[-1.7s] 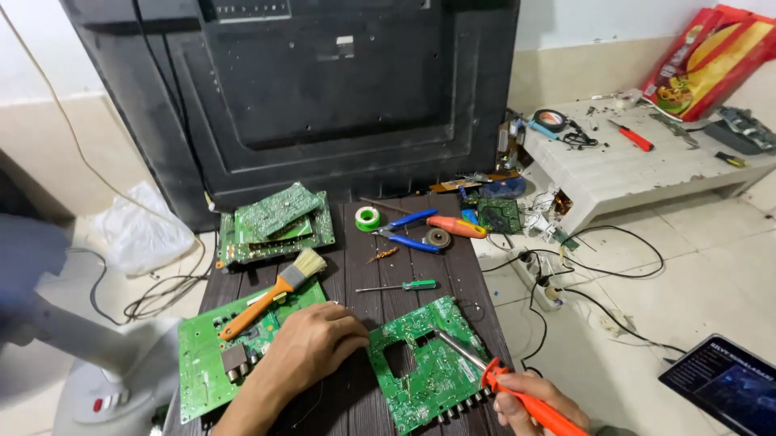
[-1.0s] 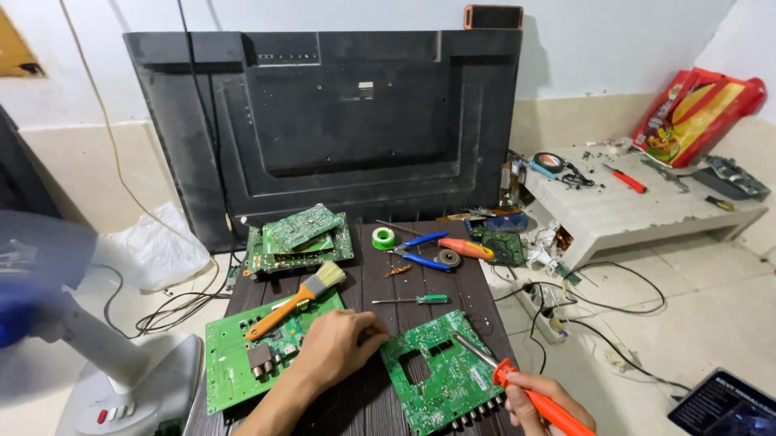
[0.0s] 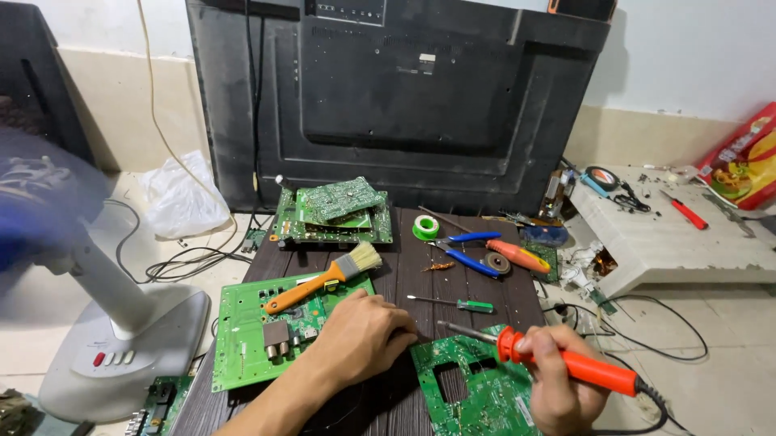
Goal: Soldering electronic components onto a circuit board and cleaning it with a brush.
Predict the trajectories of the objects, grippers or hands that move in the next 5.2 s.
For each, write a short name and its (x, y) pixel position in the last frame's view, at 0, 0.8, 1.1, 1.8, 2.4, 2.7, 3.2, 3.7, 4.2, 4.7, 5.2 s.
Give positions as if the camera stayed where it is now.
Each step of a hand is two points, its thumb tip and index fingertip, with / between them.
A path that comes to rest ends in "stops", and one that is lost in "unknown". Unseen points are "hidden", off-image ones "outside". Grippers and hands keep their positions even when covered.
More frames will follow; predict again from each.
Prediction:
orange soldering iron: (537, 352) (519, 366) (513, 364) (522, 362) stops
right hand: (543, 339)/(526, 352) (519, 351)/(504, 362) (514, 350)/(499, 363) (524, 348)/(509, 358) stops

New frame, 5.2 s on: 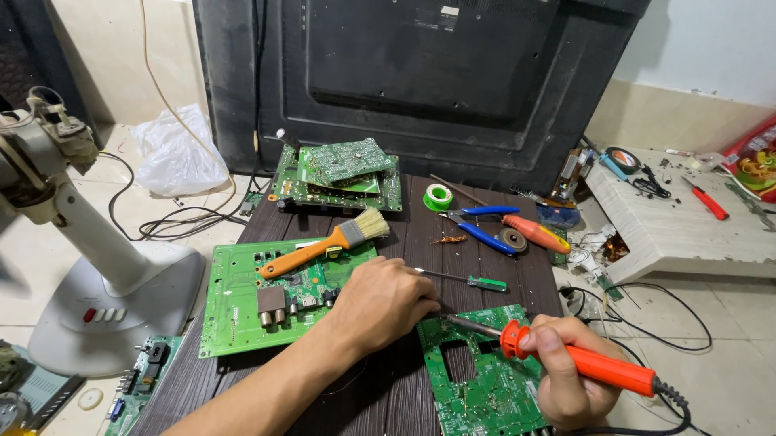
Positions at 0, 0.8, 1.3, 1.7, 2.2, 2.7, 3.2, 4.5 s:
orange soldering iron: (544, 349) (547, 348) (573, 338) (575, 334) (581, 331) (608, 319) (537, 284) (499, 302)
left hand: (437, 306)/(430, 302) (438, 307)/(432, 301) (442, 305)/(434, 300) (441, 305)/(434, 297) (439, 297)/(429, 291) (475, 321)/(481, 312) (434, 329)/(432, 314) (428, 330)/(448, 317)
right hand: (548, 334)/(531, 340) (552, 333)/(535, 342) (589, 320)/(571, 324) (591, 321)/(572, 326) (593, 314)/(569, 318) (620, 304)/(598, 304) (489, 307)/(523, 280) (476, 337)/(477, 301)

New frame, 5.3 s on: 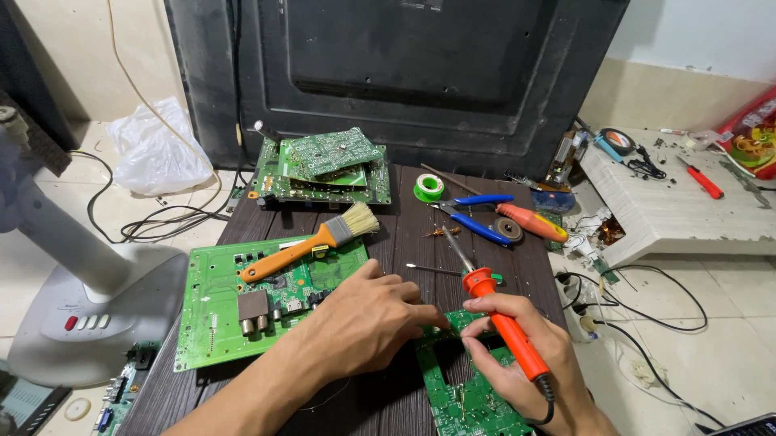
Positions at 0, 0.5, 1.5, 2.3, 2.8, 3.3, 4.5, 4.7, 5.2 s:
orange soldering iron: (492, 304) (491, 301) (488, 290) (472, 275) (466, 274) (461, 268) (451, 273) (458, 269) (446, 273)
left hand: (421, 329)/(440, 325) (427, 327)/(444, 325) (417, 332)/(448, 325) (417, 339)/(435, 328) (416, 341)/(431, 329) (421, 344)/(447, 320) stops
right hand: (467, 339)/(471, 304) (469, 334)/(470, 302) (472, 319)/(467, 293) (462, 309)/(453, 280) (455, 312)/(445, 279) (457, 300)/(443, 273) (456, 314)/(435, 285) (461, 315)/(443, 280) (460, 316)/(432, 288)

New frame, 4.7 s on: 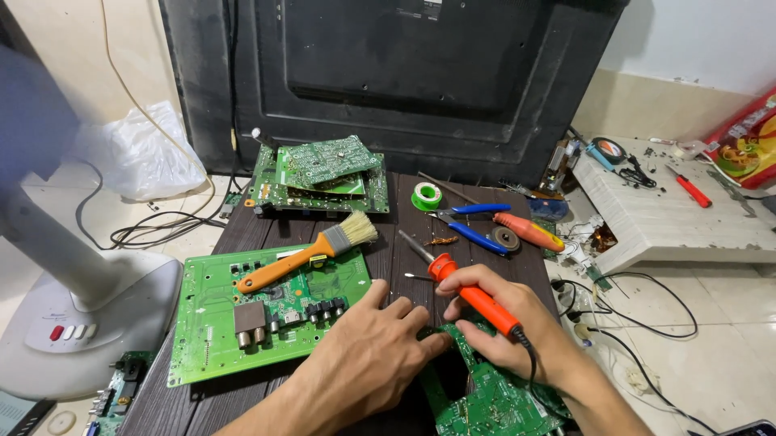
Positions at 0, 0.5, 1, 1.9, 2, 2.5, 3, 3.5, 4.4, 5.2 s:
orange soldering iron: (458, 281) (446, 285) (452, 278) (550, 291) (550, 290) (550, 290) (558, 286) (503, 281) (472, 281) (737, 352)
left hand: (424, 358)/(438, 341) (421, 362)/(441, 339) (423, 365)/(444, 340) (435, 363)/(434, 349) (433, 362)/(433, 348) (433, 363)/(433, 348) (436, 364)/(430, 348) (436, 344)/(418, 338) (437, 353)/(418, 351) (450, 375)/(434, 348)
right hand: (461, 327)/(443, 292) (460, 328)/(433, 300) (457, 325)/(435, 290) (565, 259)/(540, 285) (565, 257)/(540, 287) (563, 258)/(538, 285) (572, 252)/(548, 280) (482, 314)/(485, 288) (456, 329)/(456, 287) (739, 395)/(732, 327)

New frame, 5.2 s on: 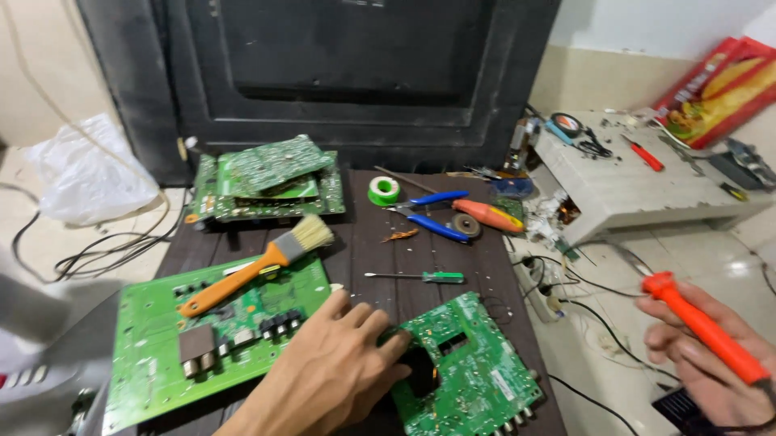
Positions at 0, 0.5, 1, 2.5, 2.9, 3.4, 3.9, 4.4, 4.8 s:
orange soldering iron: (685, 310) (578, 349) (521, 370) hidden hidden hidden hidden hidden hidden
small green-handled screwdriver: (423, 277) (423, 277) (423, 277) (435, 295) (431, 294) (430, 293) (451, 288) (455, 306) (453, 313)
left hand: (412, 371)/(396, 345) (406, 370)/(402, 334) (397, 375)/(398, 336) (413, 381)/(389, 349) (413, 384)/(386, 351) (420, 391)/(398, 340) (424, 396)/(393, 347) (433, 407)/(393, 350) (432, 409)/(391, 347)
right hand: (690, 352)/(679, 287) outside (518, 383)/(523, 371) (414, 320)/(407, 317) (408, 322)/(410, 323) (404, 322)/(411, 323) (452, 301)/(419, 291) (454, 319)/(430, 303) (455, 332)/(430, 310)

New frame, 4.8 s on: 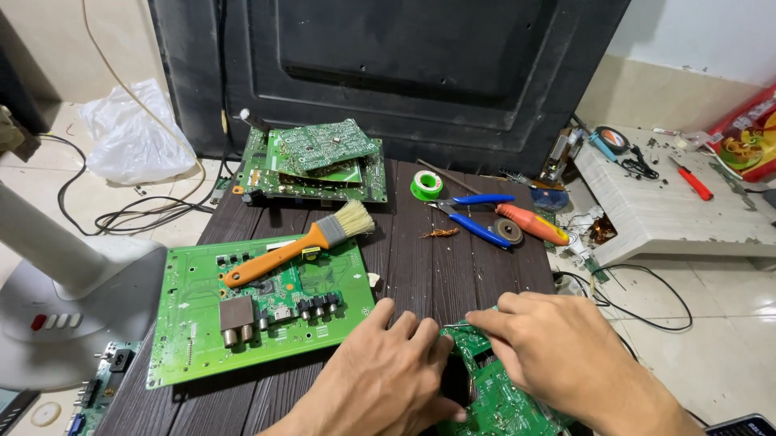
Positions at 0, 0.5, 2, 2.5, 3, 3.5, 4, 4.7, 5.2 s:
green circuit board with cutouts: (497, 383) (497, 383) (497, 383) (497, 383) (493, 377) (489, 384) (486, 379) (466, 333) (472, 331)
small green-handled screwdriver: (491, 322) hidden (479, 308) (481, 299) (510, 322) (548, 353) (525, 385) (503, 318) (517, 335)
left hand: (467, 419)/(429, 350) (468, 420)/(433, 346) (469, 422)/(434, 351) (463, 425)/(432, 351) (458, 395)/(404, 356) (416, 361)/(396, 365) (420, 379)/(423, 356) (424, 384)/(434, 380) (429, 349)/(455, 299)
right hand: (494, 343)/(469, 316) (505, 345)/(470, 321) (480, 317)/(458, 318) (482, 308)/(467, 299) (505, 330)/(486, 307) (547, 358)/(522, 309) (505, 370)/(500, 363) (479, 329)/(464, 321) (498, 337)/(477, 351)

